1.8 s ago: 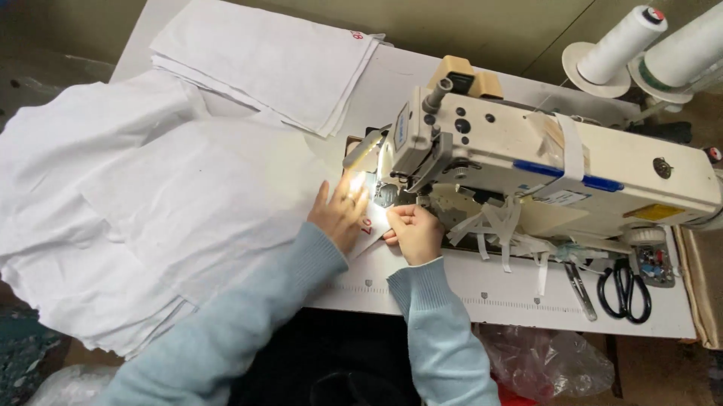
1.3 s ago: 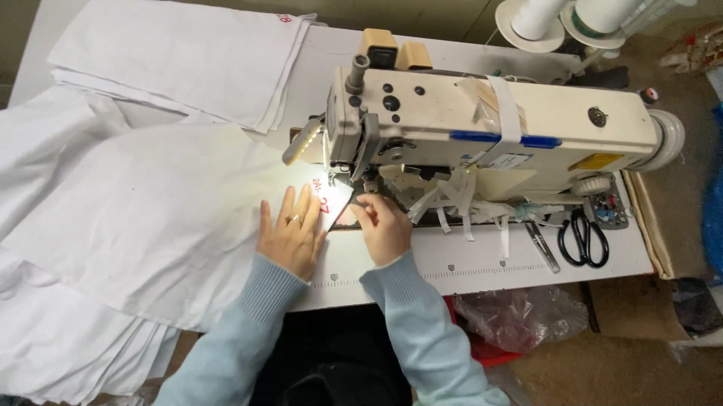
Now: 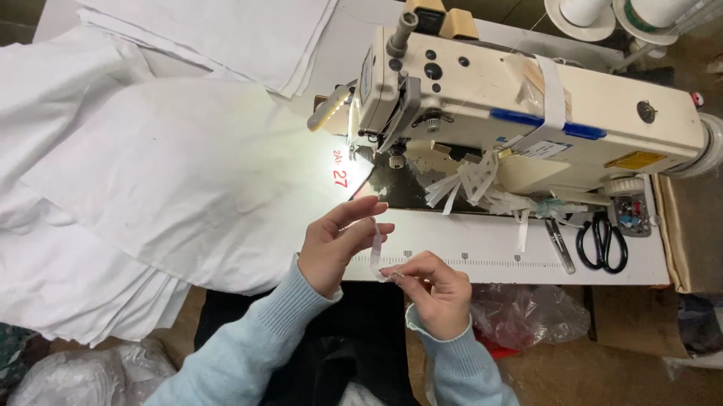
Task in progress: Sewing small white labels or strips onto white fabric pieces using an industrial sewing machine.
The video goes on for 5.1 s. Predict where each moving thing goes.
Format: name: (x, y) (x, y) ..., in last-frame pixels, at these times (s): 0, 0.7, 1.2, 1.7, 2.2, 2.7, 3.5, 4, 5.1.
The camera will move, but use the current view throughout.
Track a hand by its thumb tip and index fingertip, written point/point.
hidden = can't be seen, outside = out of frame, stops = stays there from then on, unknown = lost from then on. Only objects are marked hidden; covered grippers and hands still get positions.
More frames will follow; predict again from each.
white fabric piece marked 27: (186, 180) (186, 180) (186, 180) (186, 180) (186, 180) (186, 180) (179, 172) (182, 170) (175, 158)
small white label strip: (376, 254) (359, 250) (371, 253) (367, 266) (365, 272) (370, 244) (359, 169) (357, 166) (359, 151)
left hand: (372, 221)/(377, 203) (360, 229)/(324, 183) (363, 254)/(330, 189) (360, 262)/(333, 189) (359, 263)/(337, 190) (360, 238)/(331, 192) (352, 192)/(357, 182) (349, 199)/(359, 173) (344, 180)/(349, 161)
right hand: (393, 272)/(396, 273) (375, 282)/(373, 286) (370, 248)/(377, 248) (369, 260)/(376, 244) (372, 268)/(374, 265) (368, 243)/(363, 235) (369, 169)/(365, 166) (367, 177)/(368, 174) (375, 158)/(361, 157)

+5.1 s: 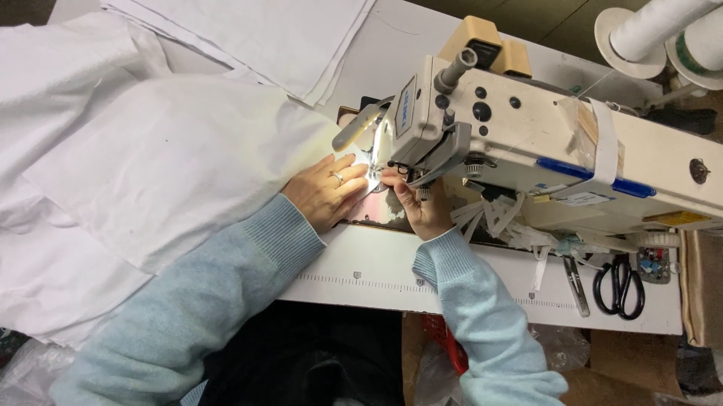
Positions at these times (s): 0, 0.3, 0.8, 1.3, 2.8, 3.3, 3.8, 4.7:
white fabric piece marked 27: (186, 158) (185, 161) (184, 161) (185, 176) (157, 213) (158, 52) outside (241, 8)
left hand: (361, 198)/(368, 178) (359, 196)/(368, 176) (358, 195)/(368, 177) (346, 198)/(350, 184) (153, 208)/(108, 204) outside outside (124, 1)/outside
right hand: (397, 183)/(382, 179) (408, 173)/(413, 162) (397, 166)/(395, 160) (371, 216)/(375, 211) (266, 347)/(265, 323) outside outside (281, 99)/(288, 98)

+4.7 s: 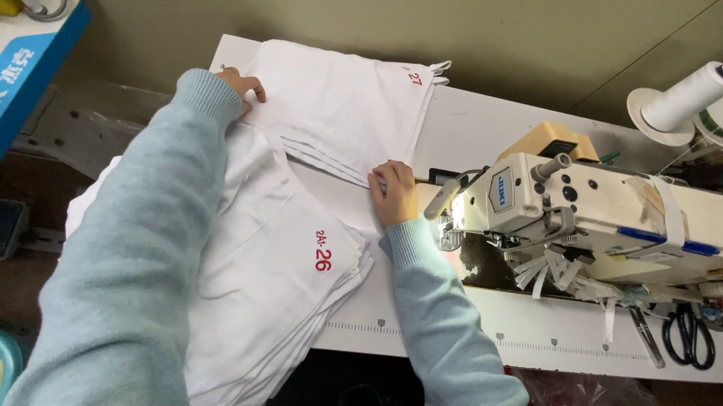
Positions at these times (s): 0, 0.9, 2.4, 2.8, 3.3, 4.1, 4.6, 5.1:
white fabric piece marked 27: (339, 107) (341, 104) (402, 167) stops
white fabric piece marked 26: (249, 276) (249, 276) (311, 295) (333, 275) stops
small white label strip: hidden hidden hidden hidden hidden (539, 329) (500, 312) (494, 330)
left hand: (245, 106)/(256, 99) (285, 137)/(282, 137) (430, 265)/(427, 245) (447, 264)/(439, 232) (443, 268)/(432, 235) (526, 312)/(511, 308) (498, 303)/(467, 290) (491, 321)/(460, 303)
right hand: (369, 175)/(375, 173) (341, 174)/(342, 172) (448, 259)/(457, 245) (448, 242)/(451, 239) (469, 260)/(469, 257) (542, 343)/(539, 340) (502, 364)/(503, 358) (490, 338)/(509, 319)

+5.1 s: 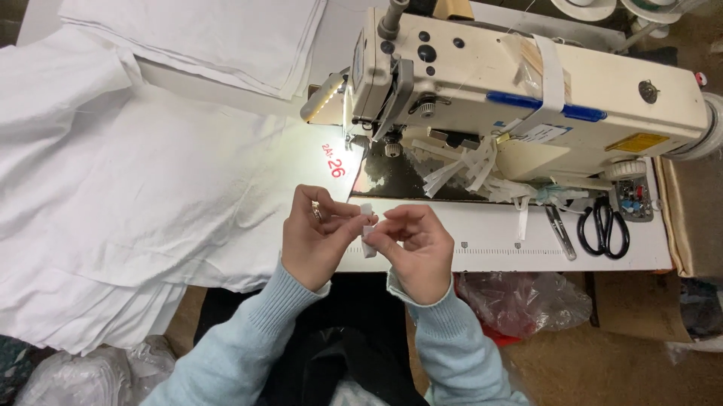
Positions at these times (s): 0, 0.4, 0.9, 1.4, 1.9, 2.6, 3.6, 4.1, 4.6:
white fabric piece marked 26: (186, 189) (186, 189) (186, 189) (186, 189) (186, 189) (186, 189) (166, 185) (170, 183) (161, 178)
small white label strip: (368, 229) (369, 230) (365, 247) (356, 261) (359, 272) (373, 209) (352, 165) (352, 161) (355, 143)
left hand: (366, 220)/(333, 206) (357, 226)/(331, 218) (356, 242)/(334, 219) (356, 243)/(337, 227) (361, 243)/(338, 219) (354, 188)/(349, 180) (340, 206)/(350, 178) (344, 201)/(352, 168) (336, 181)/(346, 152)
right hand: (364, 237)/(384, 216) (365, 225)/(393, 208) (361, 250)/(376, 228) (363, 245)/(368, 241) (376, 257)/(368, 253) (366, 197)/(368, 193) (363, 169)/(361, 165) (365, 175)/(362, 166) (359, 171)/(353, 157)

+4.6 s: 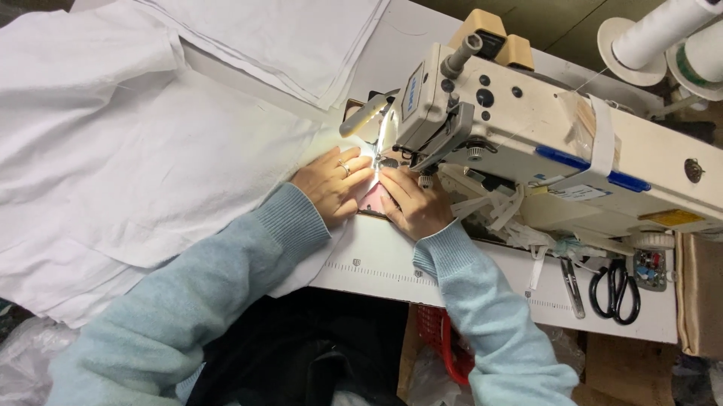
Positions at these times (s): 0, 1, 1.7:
right hand: (383, 194)/(379, 178) (395, 160)/(394, 154) (392, 183)/(393, 179)

